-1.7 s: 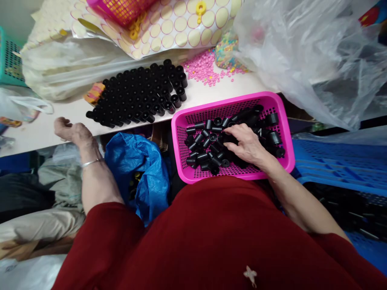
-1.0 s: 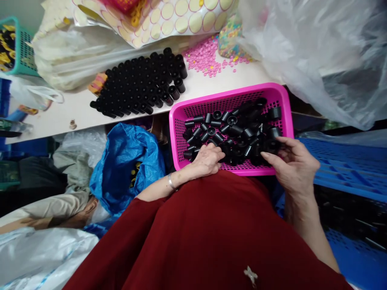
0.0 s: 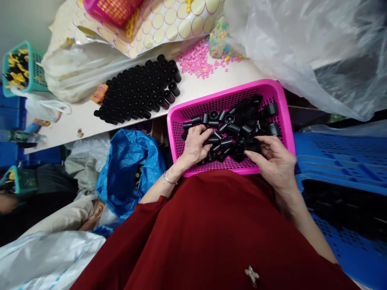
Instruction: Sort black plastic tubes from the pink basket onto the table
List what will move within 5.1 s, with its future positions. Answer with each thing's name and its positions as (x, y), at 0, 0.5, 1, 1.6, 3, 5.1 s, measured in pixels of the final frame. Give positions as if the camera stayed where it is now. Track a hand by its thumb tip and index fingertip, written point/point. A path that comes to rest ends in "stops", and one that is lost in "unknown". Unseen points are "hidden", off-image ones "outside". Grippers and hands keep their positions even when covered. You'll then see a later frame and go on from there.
black plastic tube: (253, 146) (245, 150) (242, 152) (247, 154) (119, 128) hidden
left hand: (216, 145)/(217, 137) (221, 160)/(225, 159) (223, 166)/(229, 163) (221, 151)/(223, 147) (127, 125)/(120, 122) (206, 125)/(202, 127)
right hand: (244, 152)/(250, 139) (241, 156)/(243, 144) (236, 156)/(235, 147) (239, 159)/(239, 148) (226, 153)/(227, 148) unknown

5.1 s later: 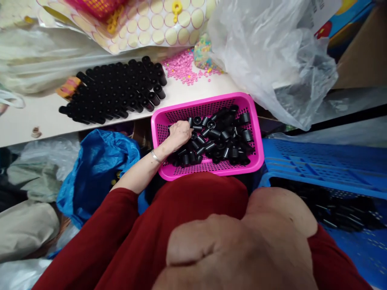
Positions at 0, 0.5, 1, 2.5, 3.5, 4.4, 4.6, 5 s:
black plastic tube: hidden hidden (187, 135) (204, 142) (119, 107) hidden hidden hidden
black plastic tube: hidden hidden hidden hidden hidden hidden (206, 120) (220, 134)
left hand: (190, 127)/(186, 129) (184, 134)/(185, 134) (182, 137)/(185, 137) (210, 152)/(209, 141) (130, 115)/(132, 112) (180, 131)/(180, 130) (181, 134)/(183, 134) (191, 142)/(197, 140)

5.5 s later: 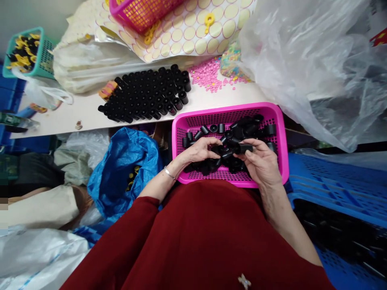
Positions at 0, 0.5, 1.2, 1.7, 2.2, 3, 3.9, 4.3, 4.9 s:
black plastic tube: (245, 148) (254, 145) (243, 148) (257, 143) (262, 153) (258, 151) hidden hidden hidden
small black plastic tube: hidden hidden hidden hidden hidden (227, 152) (206, 144) (211, 146) (214, 147)
left hand: (219, 156)/(222, 149) (209, 146)/(211, 138) (205, 148)/(206, 146) (207, 147)/(208, 141) (226, 158)/(228, 159) (223, 152)/(226, 149) (207, 141)/(207, 140) (209, 143)/(211, 142) (214, 146)/(215, 143)
right hand: (244, 150)/(245, 141) (248, 149)/(258, 139) (237, 157)/(233, 147) (255, 134)/(253, 135) (252, 157)/(258, 146) (253, 155)/(260, 146) (224, 137)/(222, 138) (232, 144)/(230, 146) (231, 146)/(231, 132)

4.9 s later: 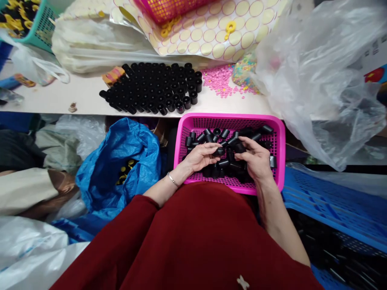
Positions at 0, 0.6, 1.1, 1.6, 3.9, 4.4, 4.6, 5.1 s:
small black plastic tube: (219, 151) (228, 156) (226, 157) (228, 158) hidden hidden hidden hidden
black plastic tube: (239, 147) (245, 152) (242, 153) (237, 155) (106, 94) (103, 102) stops
black plastic tube: hidden hidden hidden hidden hidden (245, 155) (247, 156) (269, 161)
left hand: (219, 149)/(220, 147) (229, 153)/(229, 154) (229, 153)/(229, 155) (231, 152)/(229, 155) (132, 90)/(130, 85) (218, 155)/(219, 156) (219, 153)/(221, 154) (230, 156)/(228, 159)
right hand: (235, 151)/(236, 138) (238, 157)/(245, 147) (235, 158)/(244, 148) (229, 159)/(237, 148) (228, 150)/(225, 150) (242, 158)/(244, 151) (243, 159)/(244, 152) (261, 163)/(270, 157)

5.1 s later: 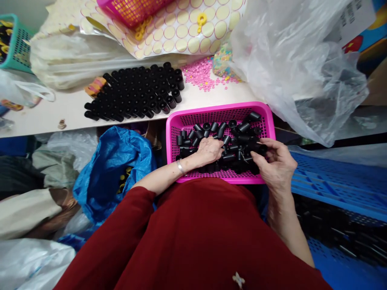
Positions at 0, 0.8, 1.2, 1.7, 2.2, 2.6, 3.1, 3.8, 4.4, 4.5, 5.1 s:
black plastic tube: (258, 148) (257, 151) (267, 150) (257, 151) (256, 155) (246, 154) (240, 145) (200, 102) hidden hidden hidden
small black plastic tube: hidden hidden (238, 138) (237, 148) (240, 151) hidden hidden hidden hidden hidden hidden
right hand: (251, 151)/(259, 144) (250, 155)/(260, 147) (271, 152)/(271, 146) (247, 157)/(258, 144) (245, 156)/(246, 147) (239, 157)/(241, 145) (238, 148)/(241, 137) (234, 148)/(233, 144) (233, 151)/(232, 150) (235, 150)/(234, 149) (238, 154)/(234, 144)

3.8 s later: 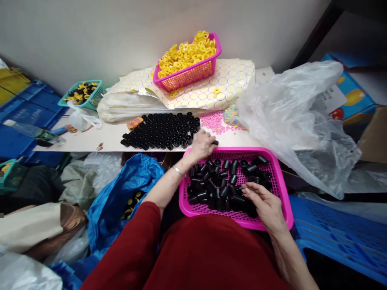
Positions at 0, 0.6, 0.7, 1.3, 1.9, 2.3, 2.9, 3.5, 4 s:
black plastic tube: hidden hidden hidden hidden (271, 191) (268, 191) (263, 189) (263, 194) (270, 195)
small black plastic tube: hidden hidden hidden hidden hidden hidden (237, 182) (249, 192) (252, 196)
left hand: (216, 146)/(214, 146) (200, 127)/(202, 128) (199, 126)/(202, 126) (223, 174)/(225, 177) (223, 177)/(226, 177) (226, 177)/(228, 177) (236, 180)/(237, 177) (248, 189)/(247, 188) (250, 194)/(252, 192)
right hand: (245, 187)/(243, 183) (244, 190)/(243, 188) (245, 190)/(244, 188) (249, 194)/(245, 183) (268, 197)/(267, 190) (257, 193)/(257, 185) (257, 193)/(262, 184) (258, 197)/(261, 187) (270, 197)/(271, 190)

